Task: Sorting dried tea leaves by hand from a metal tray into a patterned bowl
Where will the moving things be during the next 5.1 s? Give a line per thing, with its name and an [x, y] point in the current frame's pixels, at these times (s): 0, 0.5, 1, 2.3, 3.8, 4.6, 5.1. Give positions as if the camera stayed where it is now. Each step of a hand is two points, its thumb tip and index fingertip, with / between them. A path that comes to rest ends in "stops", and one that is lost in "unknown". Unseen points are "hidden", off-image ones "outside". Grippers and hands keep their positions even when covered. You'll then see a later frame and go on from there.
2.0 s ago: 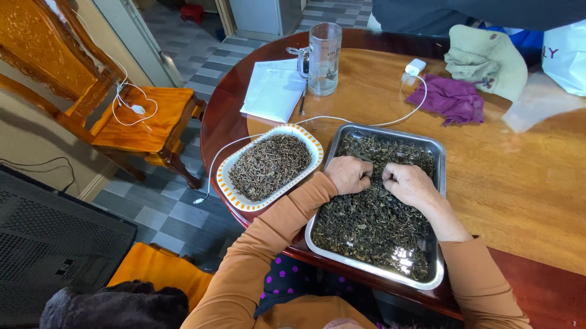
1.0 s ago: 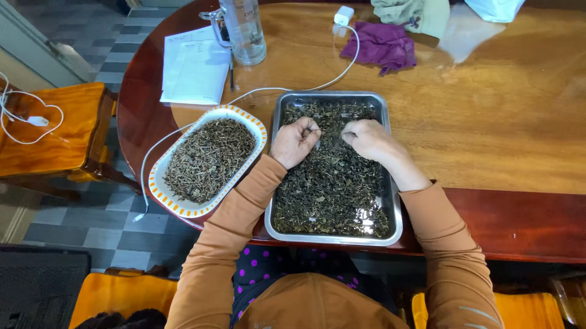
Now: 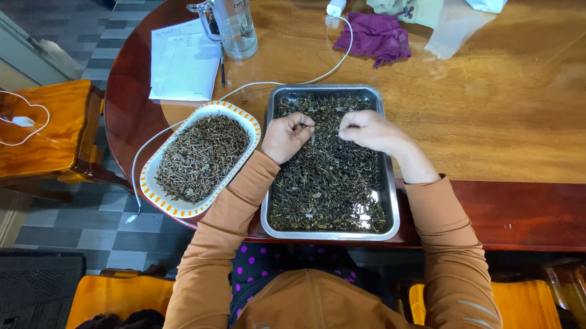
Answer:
left hand: [311, 131]/[312, 126] [310, 146]/[311, 141] [312, 134]/[312, 132] [306, 147]/[305, 145] [307, 125]/[307, 119] [321, 146]/[325, 139] [316, 144]/[320, 143]
right hand: [343, 133]/[338, 134] [353, 118]/[344, 111] [330, 152]/[333, 151] [326, 154]/[322, 156] [339, 136]/[331, 139] [342, 125]/[342, 120] [342, 137]/[336, 143]

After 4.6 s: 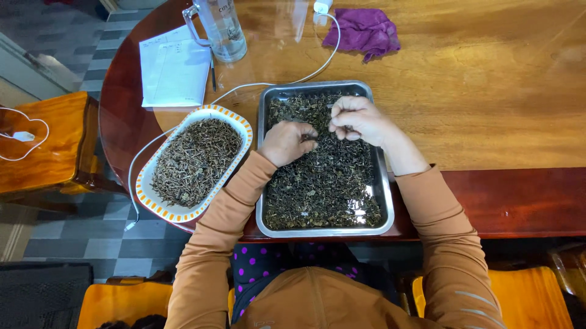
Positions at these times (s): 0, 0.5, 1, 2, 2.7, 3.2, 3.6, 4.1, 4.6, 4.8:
left hand: [314, 143]/[318, 136] [309, 142]/[313, 141] [322, 150]/[327, 140] [304, 135]/[306, 134] [302, 153]/[304, 147] [302, 138]/[305, 134] [293, 118]/[294, 115] [303, 138]/[303, 132] [301, 139]/[303, 139] [301, 138]/[301, 137]
right hand: [333, 122]/[331, 117] [333, 134]/[328, 140] [333, 149]/[335, 145] [329, 138]/[327, 135] [332, 110]/[330, 115] [334, 122]/[329, 117] [310, 155]/[309, 153] [328, 120]/[324, 127] [350, 114]/[346, 118] [351, 128]/[350, 128]

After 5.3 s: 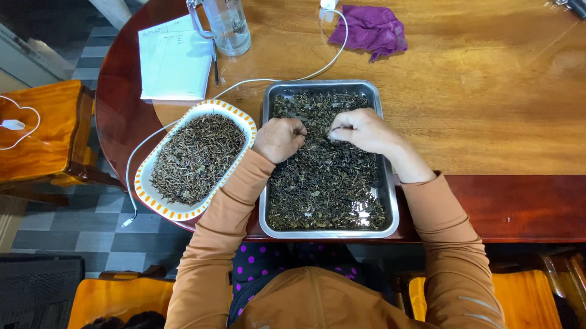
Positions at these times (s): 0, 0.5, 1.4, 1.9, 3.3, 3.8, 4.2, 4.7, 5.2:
left hand: [300, 136]/[304, 134] [316, 158]/[318, 145] [307, 139]/[308, 139] [309, 146]/[313, 144] [313, 154]/[318, 147] [313, 146]/[309, 147] [300, 137]/[297, 138] [299, 136]/[303, 134] [301, 136]/[303, 134]
right hand: [334, 131]/[330, 132] [323, 149]/[322, 144] [333, 134]/[334, 136] [332, 152]/[331, 150] [332, 142]/[332, 143] [334, 128]/[332, 125] [337, 130]/[339, 131] [328, 134]/[327, 128] [327, 135]/[325, 129]

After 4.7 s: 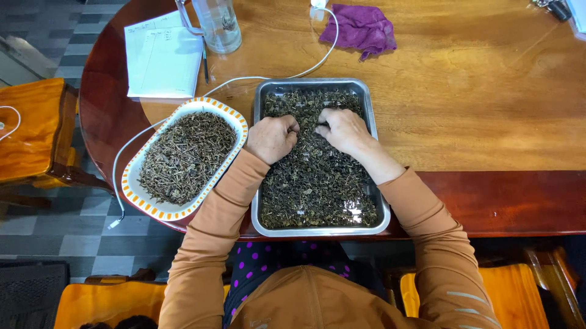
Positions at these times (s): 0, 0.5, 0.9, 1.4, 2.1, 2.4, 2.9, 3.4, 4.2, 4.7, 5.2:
left hand: [292, 133]/[296, 132] [294, 134]/[296, 132] [299, 133]/[301, 129] [309, 134]/[308, 135] [300, 141]/[302, 137] [300, 135]/[302, 132] [305, 147]/[304, 148] [294, 109]/[302, 109] [310, 139]/[312, 136] [312, 157]/[313, 156] [309, 121]/[309, 124]
right hand: [320, 131]/[320, 126] [320, 133]/[317, 127] [330, 116]/[329, 119] [332, 118]/[334, 113] [317, 134]/[315, 131] [323, 122]/[325, 125] [336, 128]/[332, 128] [326, 130]/[323, 136] [322, 140]/[320, 141] [333, 128]/[329, 132] [319, 158]/[320, 160]

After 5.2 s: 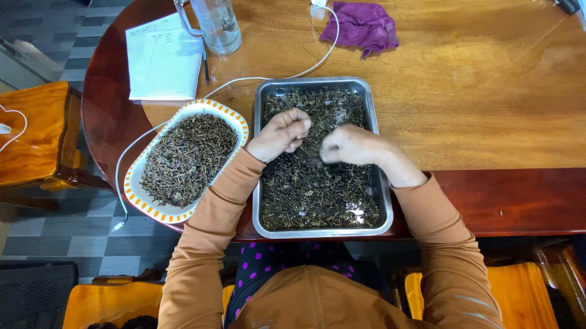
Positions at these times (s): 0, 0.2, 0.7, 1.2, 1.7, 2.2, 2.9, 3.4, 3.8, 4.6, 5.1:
left hand: [310, 122]/[309, 125] [300, 115]/[302, 117] [309, 125]/[309, 121] [309, 154]/[306, 151] [299, 141]/[299, 142] [305, 156]/[306, 152] [306, 144]/[310, 143] [310, 145]/[310, 145] [296, 120]/[296, 119] [297, 142]/[299, 141] [307, 150]/[309, 146]
right hand: [320, 159]/[321, 161] [333, 155]/[332, 155] [342, 176]/[342, 176] [332, 130]/[333, 127] [333, 136]/[331, 134] [343, 138]/[338, 133] [330, 142]/[330, 142] [326, 136]/[327, 134] [315, 150]/[314, 148] [317, 142]/[316, 139] [321, 149]/[321, 150]

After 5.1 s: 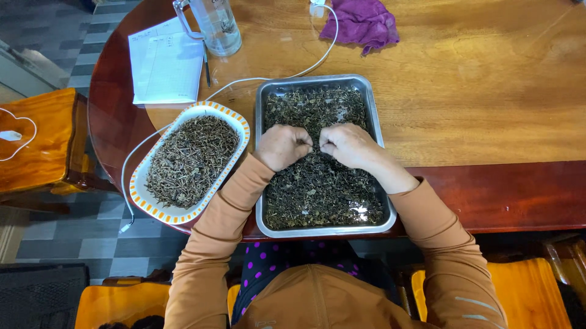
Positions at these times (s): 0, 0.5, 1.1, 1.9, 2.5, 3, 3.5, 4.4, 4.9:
small bunch of dried tea stems: hidden hidden [297, 125] [287, 130] [280, 133] hidden hidden [278, 130] hidden
left hand: [309, 148]/[311, 145] [306, 147]/[305, 149] [300, 128]/[300, 124] [302, 155]/[306, 153] [288, 120]/[293, 116] [296, 151]/[298, 144] [298, 140]/[298, 140] [287, 117]/[295, 111] [301, 151]/[299, 143]
right hand: [323, 148]/[323, 148] [354, 131]/[346, 135] [312, 151]/[316, 144] [323, 139]/[321, 134] [304, 161]/[305, 159] [321, 127]/[322, 133] [315, 157]/[316, 157] [306, 146]/[305, 146] [325, 117]/[324, 114]

